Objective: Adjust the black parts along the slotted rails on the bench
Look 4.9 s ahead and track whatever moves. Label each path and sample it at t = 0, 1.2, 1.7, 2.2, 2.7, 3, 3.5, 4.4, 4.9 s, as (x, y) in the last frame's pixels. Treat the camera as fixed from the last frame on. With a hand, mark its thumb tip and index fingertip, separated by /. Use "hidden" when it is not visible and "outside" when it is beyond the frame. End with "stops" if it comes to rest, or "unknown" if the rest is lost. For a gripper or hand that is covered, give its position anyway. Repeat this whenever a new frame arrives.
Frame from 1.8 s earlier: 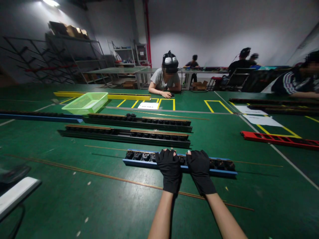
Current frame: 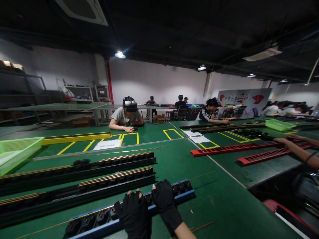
short blue slotted rail with black parts: (142, 206) (146, 207) (147, 207) (147, 207) (150, 205) stops
left hand: (139, 197)/(140, 193) (145, 193)/(146, 186) (145, 193)/(147, 190) (146, 193)/(147, 192) (147, 192)/(147, 193) (148, 192)/(147, 193) (145, 189)/(147, 186) (139, 192)/(138, 199) (139, 193)/(139, 199)

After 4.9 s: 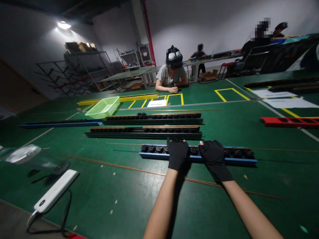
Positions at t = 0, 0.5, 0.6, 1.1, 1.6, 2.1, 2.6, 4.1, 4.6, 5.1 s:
left hand: (185, 143)/(184, 147) (185, 142)/(184, 147) (185, 142)/(184, 146) (173, 141)/(174, 146) (173, 141)/(174, 147) (174, 140)/(174, 146) (169, 137)/(168, 141) (166, 138)/(167, 146) (167, 139)/(167, 146) (175, 139)/(175, 139)

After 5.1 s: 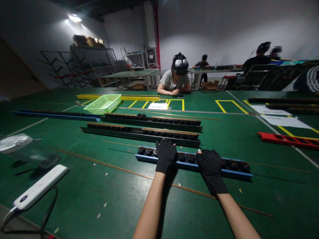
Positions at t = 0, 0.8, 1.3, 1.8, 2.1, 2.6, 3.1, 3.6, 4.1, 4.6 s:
left hand: (174, 145)/(173, 144) (174, 146)/(173, 152) (175, 146)/(173, 152) (181, 147)/(180, 148) (185, 148)/(184, 148) (184, 147)/(184, 148) (184, 148)/(183, 148) (183, 147)/(183, 148) (191, 150)/(188, 155) (190, 150)/(188, 155)

